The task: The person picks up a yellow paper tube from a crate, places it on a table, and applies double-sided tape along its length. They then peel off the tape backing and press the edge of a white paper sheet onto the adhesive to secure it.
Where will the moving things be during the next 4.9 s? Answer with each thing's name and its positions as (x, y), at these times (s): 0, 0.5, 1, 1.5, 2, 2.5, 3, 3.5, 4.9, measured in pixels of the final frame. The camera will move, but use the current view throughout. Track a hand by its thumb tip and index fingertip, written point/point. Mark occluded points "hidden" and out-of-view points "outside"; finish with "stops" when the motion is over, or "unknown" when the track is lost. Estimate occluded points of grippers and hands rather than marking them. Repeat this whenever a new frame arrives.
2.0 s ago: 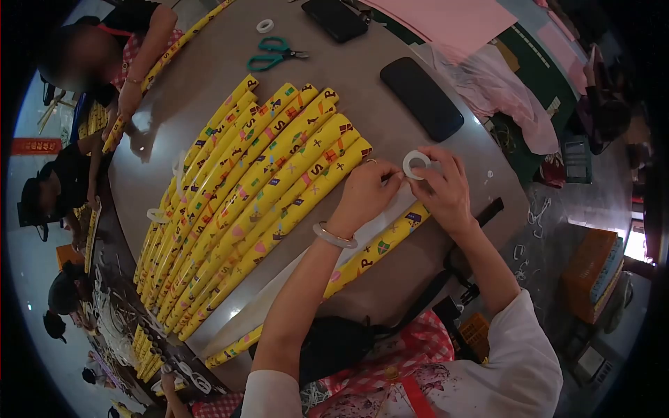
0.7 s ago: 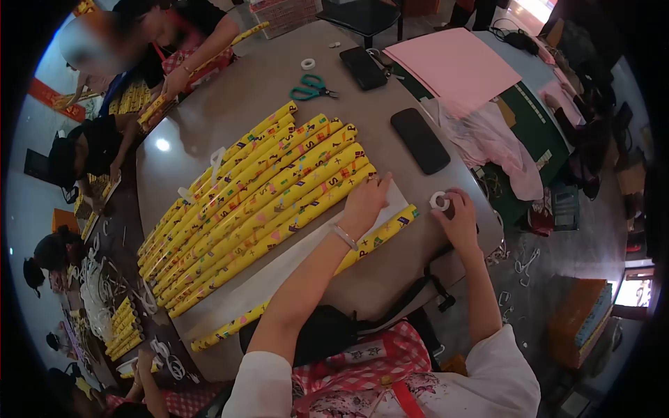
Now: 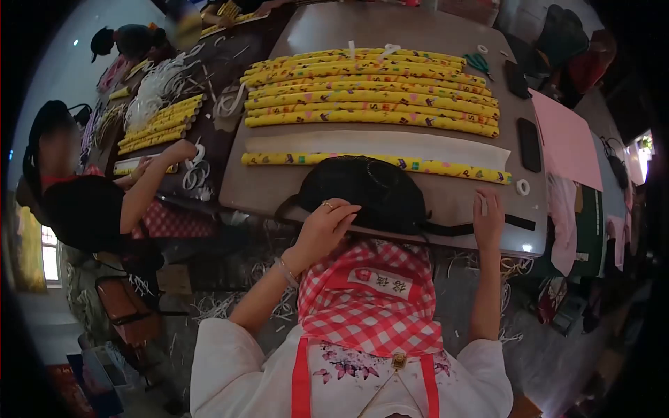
yellow patterned paper tube with white flap: (382, 162) (346, 155) (341, 140) (339, 137) (336, 135) (341, 136) (345, 138) (349, 138) (360, 138)
left hand: (353, 214)/(359, 206) (297, 147)/(295, 136) (328, 137)/(326, 121) (331, 143)/(331, 132) (327, 144)/(329, 139) (328, 144)/(328, 141) (329, 145)/(327, 141) (330, 145)/(328, 140) (332, 141)/(331, 135)
right hand: (481, 197)/(481, 191) (400, 139)/(401, 128) (354, 138)/(351, 121) (352, 139)/(348, 131) (353, 142)/(344, 133) (364, 146)/(357, 132) (364, 151)/(364, 140) (372, 146)/(368, 131) (369, 141)/(366, 131)

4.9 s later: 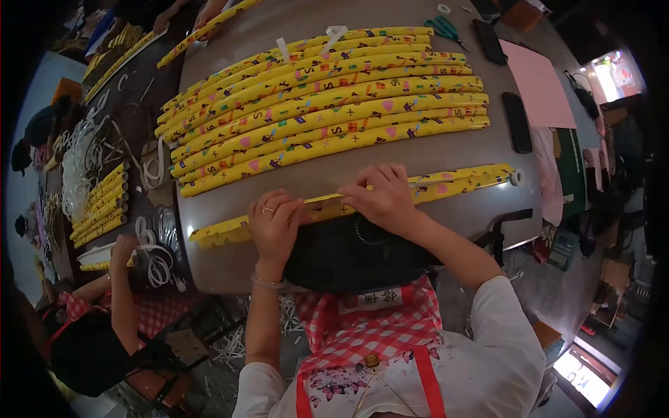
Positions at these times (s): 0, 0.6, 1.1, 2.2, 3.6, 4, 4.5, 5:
yellow patterned paper tube with white flap: (340, 205) (362, 201) (370, 199) (378, 198) (319, 213) (319, 211) (329, 210) (346, 209)
left hand: (299, 206)/(297, 203) (298, 203)/(297, 200) (297, 202)/(294, 201) (299, 202)/(298, 199) (284, 190)/(280, 175) (254, 189)/(250, 188) (207, 203)/(201, 201) (212, 205)/(205, 200)
right hand: (350, 197)/(343, 190) (424, 182)/(418, 175) (450, 184)/(443, 177) (435, 180)/(439, 176) (413, 170)/(411, 161) (409, 179)/(403, 165) (424, 209)/(413, 185) (440, 206)/(430, 186)

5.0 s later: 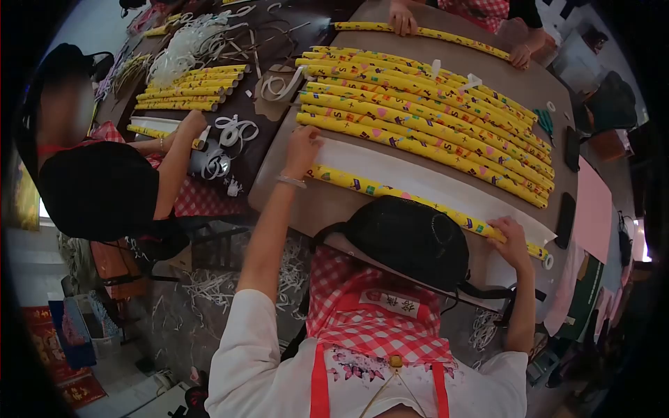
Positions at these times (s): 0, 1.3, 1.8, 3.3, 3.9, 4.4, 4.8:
yellow patterned paper tube with white flap: (429, 205) (367, 188) (368, 186) (439, 210) (409, 197) (406, 195) (421, 202)
right hand: (491, 243)/(491, 224) (305, 138)/(309, 136) (311, 138)/(314, 137) (304, 151)/(316, 144) (309, 140)/(314, 139) stops

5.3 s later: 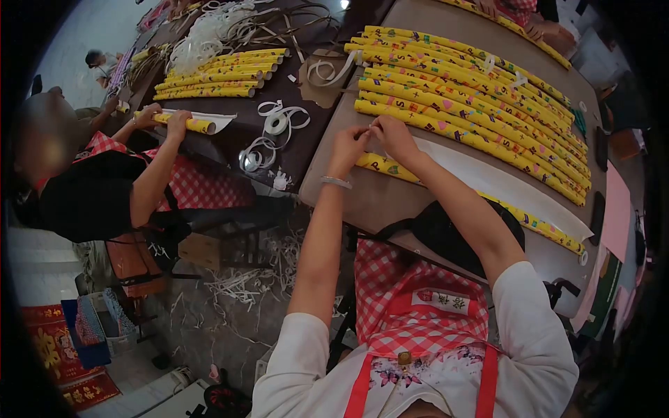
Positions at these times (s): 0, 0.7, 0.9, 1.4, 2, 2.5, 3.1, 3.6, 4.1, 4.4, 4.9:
yellow patterned paper tube with white flap: (486, 198) (499, 207) (495, 206) (483, 197) (483, 198) (480, 196) (484, 197) (481, 196) stops

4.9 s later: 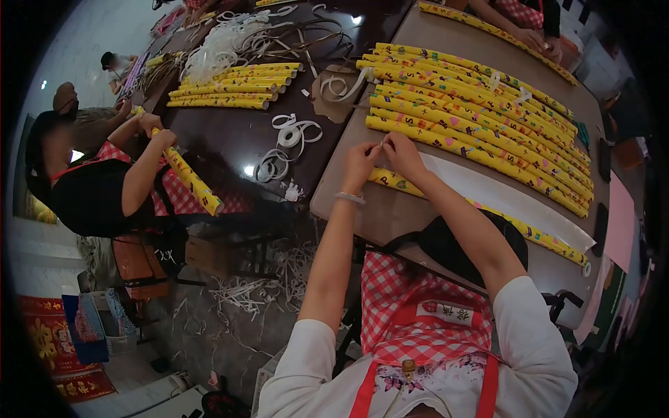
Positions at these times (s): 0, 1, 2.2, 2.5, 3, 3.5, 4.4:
yellow patterned paper tube with white flap: (484, 208) (455, 201) (446, 201) (443, 200) (440, 199) stops

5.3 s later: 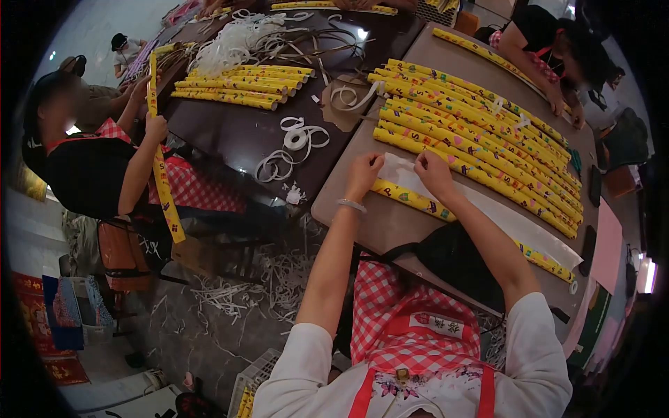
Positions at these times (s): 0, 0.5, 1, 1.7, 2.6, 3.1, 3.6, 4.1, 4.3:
right hand: (416, 164)/(420, 164) (384, 143)/(385, 140) (390, 154)/(384, 150) (391, 155)/(385, 148) (391, 156)/(388, 153) (390, 155)/(388, 147) stops

